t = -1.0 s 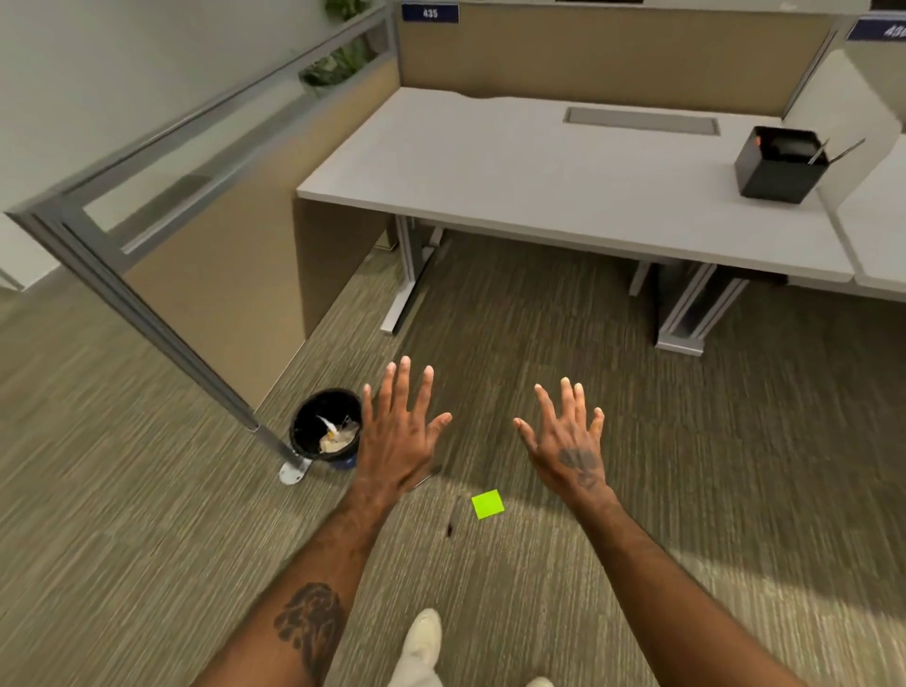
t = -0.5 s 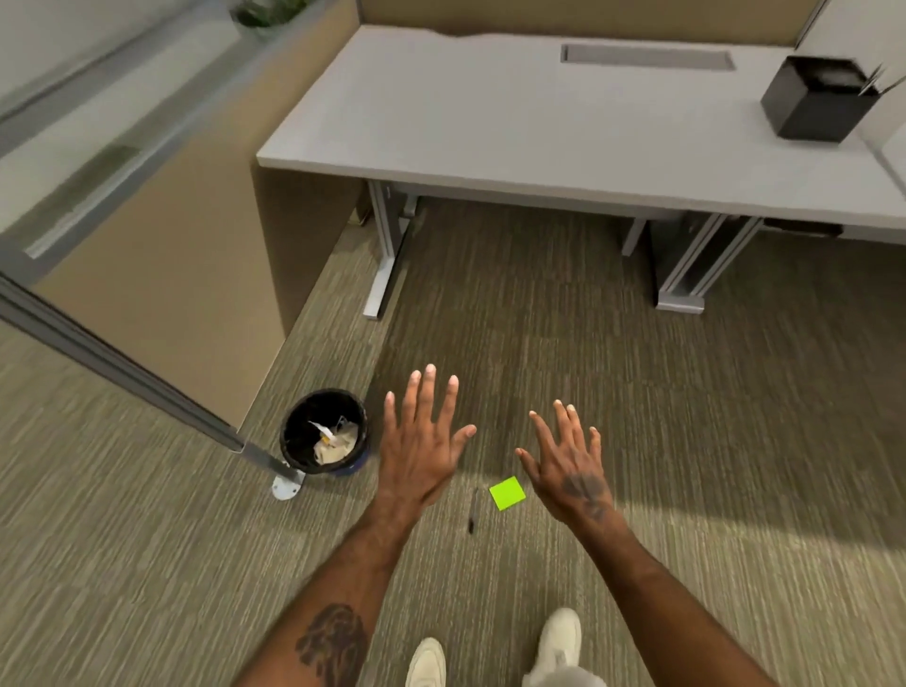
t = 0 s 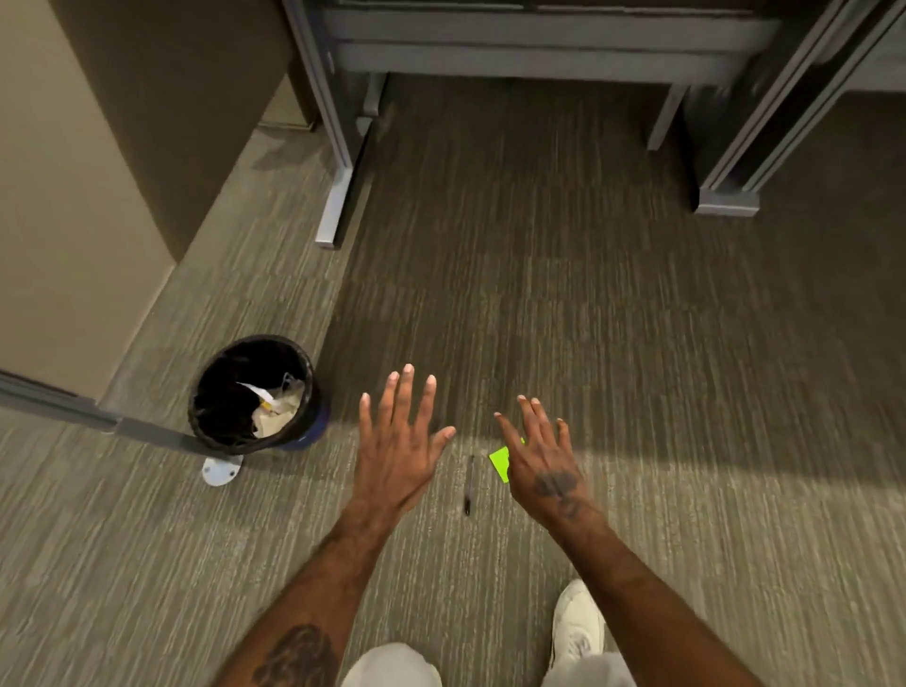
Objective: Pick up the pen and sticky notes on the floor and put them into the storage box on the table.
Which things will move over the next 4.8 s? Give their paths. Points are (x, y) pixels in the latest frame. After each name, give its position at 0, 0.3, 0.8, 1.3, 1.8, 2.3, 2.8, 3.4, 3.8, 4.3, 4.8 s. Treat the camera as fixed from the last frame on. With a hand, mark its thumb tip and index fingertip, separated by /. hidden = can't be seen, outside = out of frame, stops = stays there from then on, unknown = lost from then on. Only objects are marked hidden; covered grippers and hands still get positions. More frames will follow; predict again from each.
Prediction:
green sticky note pad: (501, 462) (501, 462) (501, 462) (501, 462) (501, 462) (501, 462) (508, 465) (534, 391) (668, 289) outside outside
black-capped pen: (469, 487) (469, 487) (469, 487) (465, 495) (458, 450) (450, 453) (445, 446) (473, 406) (575, 287) outside outside
gray pen: (434, 434) (434, 434) (434, 434) (425, 438) (437, 441) (445, 452) (440, 447) (467, 406) (562, 291) outside outside
left hand: (449, 430)/(426, 382) (443, 443)/(428, 409) (435, 458)/(426, 430) (427, 444)/(415, 436) (439, 447)/(447, 440) (450, 449)/(457, 443) (445, 449)/(452, 436) (469, 396)/(482, 393) (564, 268)/(587, 273) outside outside
right hand: (521, 475)/(504, 424) (512, 478)/(486, 449) (481, 492)/(471, 481) (472, 493)/(474, 495) (456, 453)/(457, 448) (482, 447)/(487, 439) (501, 474)/(530, 446) (543, 392)/(545, 389) (686, 288)/(682, 289) outside outside

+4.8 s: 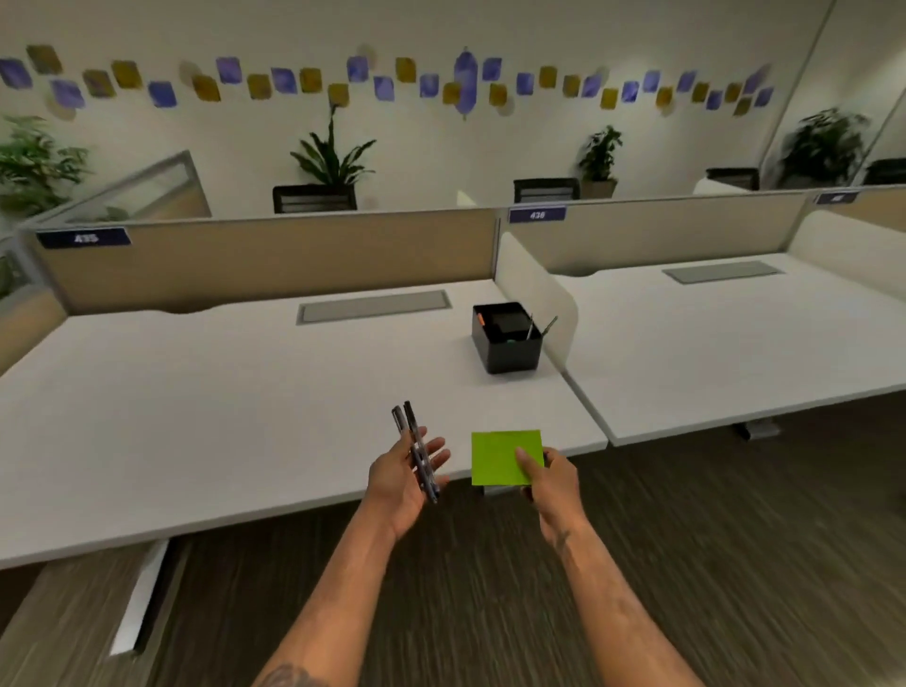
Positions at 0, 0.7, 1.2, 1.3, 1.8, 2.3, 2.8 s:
green sticky note pad: (505, 458) (523, 324) (511, 279) (508, 281) (491, 294) (488, 315) (488, 315)
black-capped pen: (422, 448) (467, 334) (467, 304) (464, 301) (457, 291) (484, 282) (520, 265)
gray pen: (416, 455) (461, 344) (462, 313) (459, 310) (453, 301) (480, 291) (498, 274)
left hand: (410, 433)/(432, 433) (456, 327)/(472, 330) (457, 298)/(469, 302) (456, 296)/(467, 299) (452, 289)/(460, 290) (484, 283)/(491, 283) (504, 271)/(506, 272)
right hand: (517, 451)/(516, 450) (538, 324)/(533, 323) (522, 275)/(519, 278) (519, 274)/(519, 280) (495, 285)/(497, 293) (495, 260)/(494, 261) (526, 252)/(527, 250)

